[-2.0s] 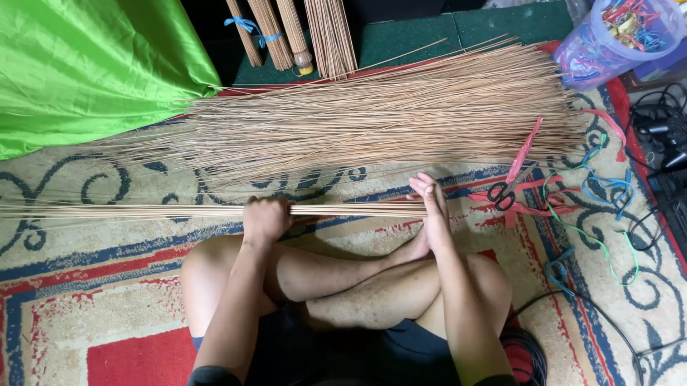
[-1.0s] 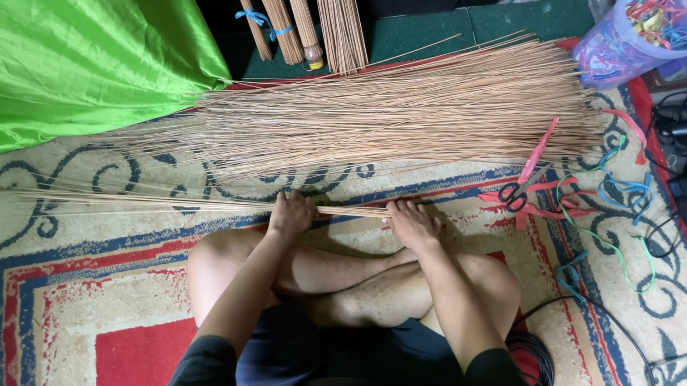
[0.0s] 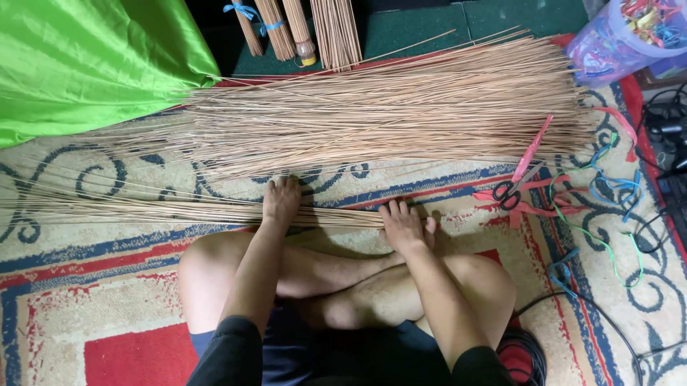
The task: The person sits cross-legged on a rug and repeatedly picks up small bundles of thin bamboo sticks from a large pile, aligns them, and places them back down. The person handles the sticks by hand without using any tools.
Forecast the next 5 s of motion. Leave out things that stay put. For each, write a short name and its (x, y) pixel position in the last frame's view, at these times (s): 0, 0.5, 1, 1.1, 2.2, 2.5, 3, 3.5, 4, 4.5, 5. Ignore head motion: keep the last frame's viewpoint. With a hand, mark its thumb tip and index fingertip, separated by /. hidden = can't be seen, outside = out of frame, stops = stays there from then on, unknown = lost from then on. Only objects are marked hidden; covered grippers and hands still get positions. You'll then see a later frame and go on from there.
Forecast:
single thin bamboo stick: hidden (284, 207) (290, 199) (288, 209) (292, 210) (296, 204) (292, 199) (299, 201) (303, 206) (291, 193) (302, 202)
left hand: (294, 194)/(295, 192) (270, 211)/(266, 211) (281, 206)/(274, 208) (298, 213)/(291, 217) (317, 217)/(306, 215) (305, 207)/(295, 210) (300, 203)/(295, 205) (294, 205)/(290, 207) (306, 207)/(296, 211) (281, 200)/(272, 203) (297, 204)/(295, 204)
right hand: (382, 234)/(383, 213) (387, 207)/(389, 205) (394, 208)/(392, 205) (377, 220)/(376, 218) (375, 226)/(374, 224) (385, 216)/(386, 213) (398, 209)/(396, 208) (399, 208)/(401, 205) (383, 218)/(383, 213) (400, 199)/(402, 196) (371, 213)/(365, 209)

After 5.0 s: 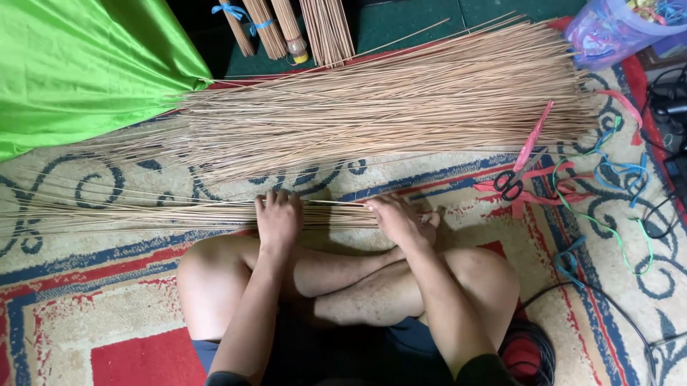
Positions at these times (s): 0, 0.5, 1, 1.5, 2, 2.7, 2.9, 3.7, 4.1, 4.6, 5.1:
left hand: (296, 203)/(293, 203) (313, 228)/(309, 208) (327, 213)/(312, 196) (296, 196)/(294, 194) (283, 213)/(284, 205) (295, 207)/(287, 210) (307, 209)/(297, 211) (303, 200)/(296, 205) (282, 196)/(278, 201) (299, 207)/(295, 203) (308, 218)/(298, 206)
right hand: (371, 209)/(365, 206) (380, 233)/(380, 208) (384, 221)/(386, 208) (368, 217)/(378, 203) (379, 205)/(377, 201) (375, 203)/(379, 201) (377, 213)/(383, 209) (384, 207)/(378, 203) (404, 198)/(403, 196) (378, 203)/(376, 202) (371, 231)/(369, 202)

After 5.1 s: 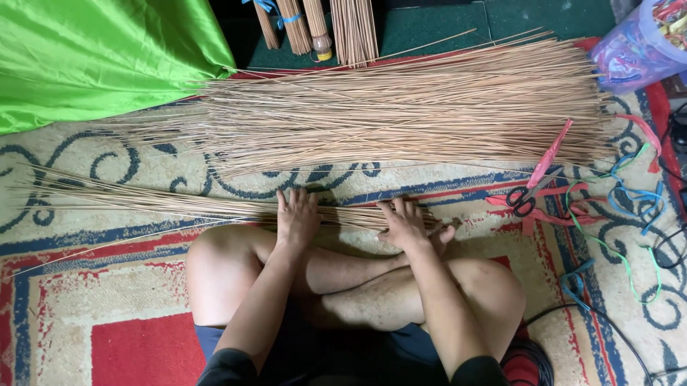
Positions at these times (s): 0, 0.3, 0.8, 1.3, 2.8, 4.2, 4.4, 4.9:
small bundle of thin bamboo sticks: (238, 210) (237, 209) (239, 210) (240, 208) (215, 216) (224, 208) stops
left hand: (318, 216)/(309, 205) (313, 226)/(316, 208) (318, 215)/(316, 219) (319, 215)/(316, 219) (298, 214)/(294, 210) (296, 205)/(291, 207) (303, 203)/(295, 207) (306, 209)/(298, 212)
right hand: (380, 235)/(380, 206) (385, 228)/(387, 212) (384, 234)/(387, 219) (384, 233)/(386, 221) (444, 204)/(397, 198) (404, 224)/(410, 215) (457, 201)/(433, 184) (454, 202)/(401, 192)

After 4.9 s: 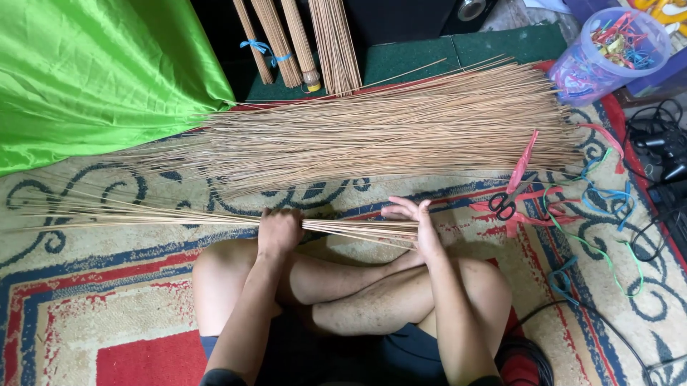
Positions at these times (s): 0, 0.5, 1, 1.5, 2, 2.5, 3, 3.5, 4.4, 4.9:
small bundle of thin bamboo sticks: (233, 220) (233, 221) (235, 223) (242, 228) (232, 223) (224, 219) (230, 223) (235, 230) (237, 229) (243, 229)
left hand: (304, 219)/(297, 223) (298, 216)/(295, 216) (306, 217)/(299, 221) (299, 229)/(297, 231) (298, 222)/(294, 221) (293, 224)/(286, 221) (308, 222)/(298, 222) (312, 225)/(305, 219) (313, 215)/(304, 190) (315, 218)/(305, 197)
right hand: (436, 200)/(389, 196) (446, 204)/(417, 200) (438, 196)/(414, 196) (458, 197)/(447, 220) (419, 209)/(408, 213) (372, 249)/(387, 245) (376, 225)/(380, 216) (379, 229)/(385, 219) (379, 236)/(386, 222) (369, 239)/(376, 224)

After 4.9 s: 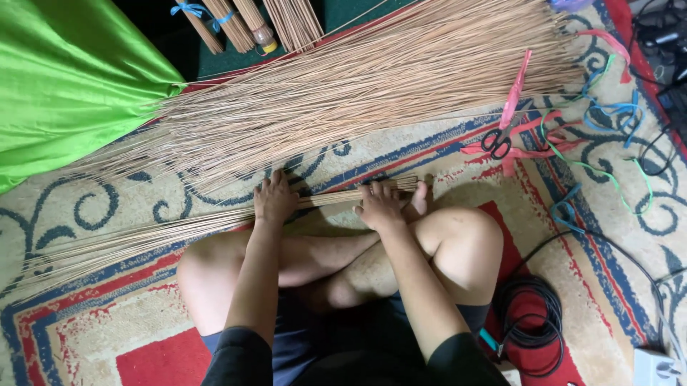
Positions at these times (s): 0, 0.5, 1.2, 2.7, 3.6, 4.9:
small bundle of thin bamboo sticks: (225, 220) (224, 220) (221, 216) (203, 224) stops
single thin bamboo stick: hidden hidden (307, 197) (276, 168) (278, 177) (282, 180)
left hand: (298, 195)/(282, 175) (300, 199)/(281, 182) (297, 189)/(281, 181) (252, 181)/(246, 183) (269, 183)/(263, 190) (272, 185)/(264, 193)
right hand: (355, 208)/(361, 191) (318, 211)/(326, 197) (340, 203)/(339, 197) (363, 165)/(366, 167) (359, 175)/(365, 179) (355, 175)/(369, 180)

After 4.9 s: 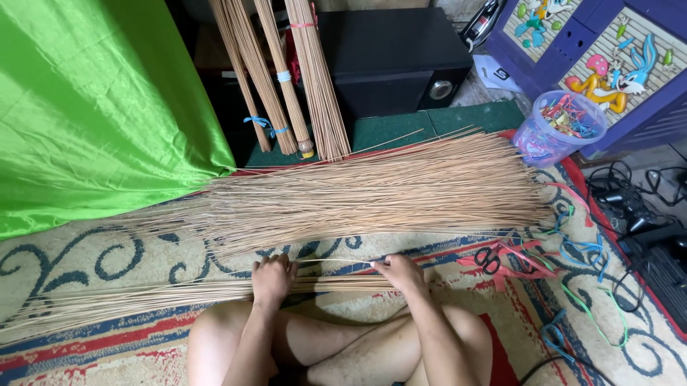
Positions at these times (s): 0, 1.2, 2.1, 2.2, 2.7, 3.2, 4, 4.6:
single thin bamboo stick: (306, 261) (306, 286) stops
left hand: (294, 264)/(285, 270) (295, 286)/(287, 290) (297, 285)/(293, 288) (297, 285)/(293, 287) (297, 283)/(291, 285) (293, 282)/(289, 285) stops
right hand: (372, 266)/(382, 273) (393, 289)/(393, 290) (389, 288)/(389, 294) (389, 288)/(388, 292) (399, 278)/(398, 281) (389, 281)/(388, 283) (380, 286)/(379, 295) (381, 287)/(386, 299)

